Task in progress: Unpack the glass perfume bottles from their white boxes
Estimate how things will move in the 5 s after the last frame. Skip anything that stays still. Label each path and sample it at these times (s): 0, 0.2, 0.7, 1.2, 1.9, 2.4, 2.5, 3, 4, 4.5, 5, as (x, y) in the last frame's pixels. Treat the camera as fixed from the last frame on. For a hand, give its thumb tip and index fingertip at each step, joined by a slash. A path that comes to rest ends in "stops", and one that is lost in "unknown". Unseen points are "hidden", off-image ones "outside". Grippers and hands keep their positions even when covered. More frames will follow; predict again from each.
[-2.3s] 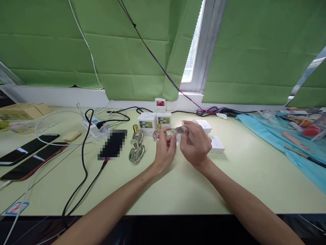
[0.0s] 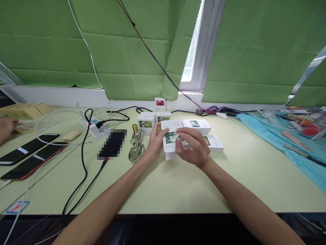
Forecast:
white perfume box with green floral picture: (172, 137) (168, 133) (162, 128) (162, 128) (169, 134) (173, 136) (173, 136) (175, 142) (172, 153) (168, 158) (167, 157)
glass perfume bottle with silver cap: hidden (184, 129) (173, 141) (174, 143) hidden hidden hidden hidden hidden (180, 137) (180, 137)
left hand: (169, 127)/(165, 124) (162, 124)/(156, 122) (153, 122)/(147, 123) (154, 122)/(146, 123) (162, 124)/(153, 125) (170, 127)/(157, 117) (170, 128)/(157, 116) (172, 129)/(166, 130) (179, 136)/(181, 128) (189, 158)/(186, 130) (185, 156)/(183, 128)
right hand: (180, 140)/(178, 137) (189, 134)/(185, 128) (186, 124)/(181, 125) (175, 138)/(172, 133) (175, 144)/(171, 133) (177, 142)/(177, 138) (177, 142)/(177, 139) (177, 141)/(178, 139) (180, 144)/(178, 134) (183, 140)/(178, 133) (178, 138)/(178, 133)

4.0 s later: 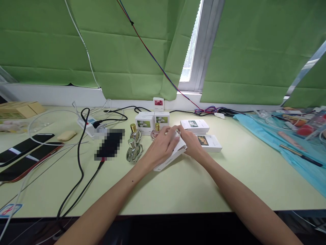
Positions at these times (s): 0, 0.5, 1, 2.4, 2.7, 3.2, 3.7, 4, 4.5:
white perfume box with green floral picture: (170, 153) (166, 158) (166, 157) (160, 157) (160, 157) (159, 156) (162, 153) (163, 152) (163, 151)
left hand: (177, 136)/(179, 128) (187, 158)/(185, 131) (183, 156)/(182, 128) (178, 156)/(170, 145) (176, 154)/(169, 143) (175, 156)/(169, 145) (180, 150)/(170, 140) (180, 149)/(170, 139) (180, 147)/(170, 137)
right hand: (178, 144)/(176, 134) (181, 140)/(176, 133) (176, 138)/(176, 133) (179, 136)/(179, 125) (178, 135)/(179, 124) (177, 132)/(179, 125) stops

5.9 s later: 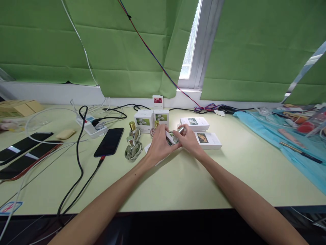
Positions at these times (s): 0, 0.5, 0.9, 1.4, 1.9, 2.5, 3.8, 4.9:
white perfume box with green floral picture: (162, 148) (162, 148) (162, 148) (162, 148) (162, 148) (163, 148) (164, 148) (170, 145)

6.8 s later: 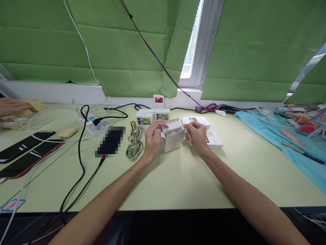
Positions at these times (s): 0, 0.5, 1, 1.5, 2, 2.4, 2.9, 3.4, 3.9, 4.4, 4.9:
left hand: (160, 129)/(168, 130) (175, 130)/(173, 130) (170, 128)/(170, 130) (169, 130)/(169, 129) (169, 131)/(169, 128) (170, 132)/(166, 126) (171, 132)/(159, 127) (169, 132)/(163, 132) (170, 131)/(165, 132) (171, 132)/(167, 133) (170, 132)/(168, 132)
right hand: (183, 125)/(189, 130) (183, 124)/(186, 128) (182, 122)/(183, 125) (178, 125)/(181, 126) (179, 126)/(181, 126) (179, 126)/(182, 125) (179, 127)/(184, 125) (179, 127)/(182, 126) (177, 128)/(180, 127) stops

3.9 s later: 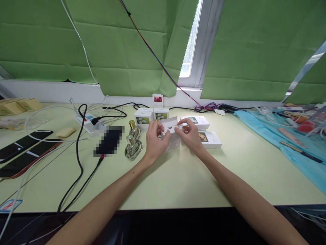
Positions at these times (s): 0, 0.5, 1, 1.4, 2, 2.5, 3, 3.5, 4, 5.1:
left hand: (168, 131)/(163, 132) (170, 131)/(166, 132) (169, 131)/(166, 132) (168, 132)/(164, 128) (169, 132)/(160, 125) (170, 132)/(160, 123) (168, 132)/(168, 126) (167, 131)/(170, 128) (165, 130)/(172, 129) (171, 128)/(173, 128)
right hand: (176, 128)/(179, 127) (176, 127)/(179, 128) (176, 127)/(179, 128) (176, 127)/(179, 128) (176, 127)/(179, 128) (176, 127)/(178, 128) (176, 127)/(178, 128) (177, 126)/(179, 128) (179, 122)/(180, 128) (176, 126)/(178, 126)

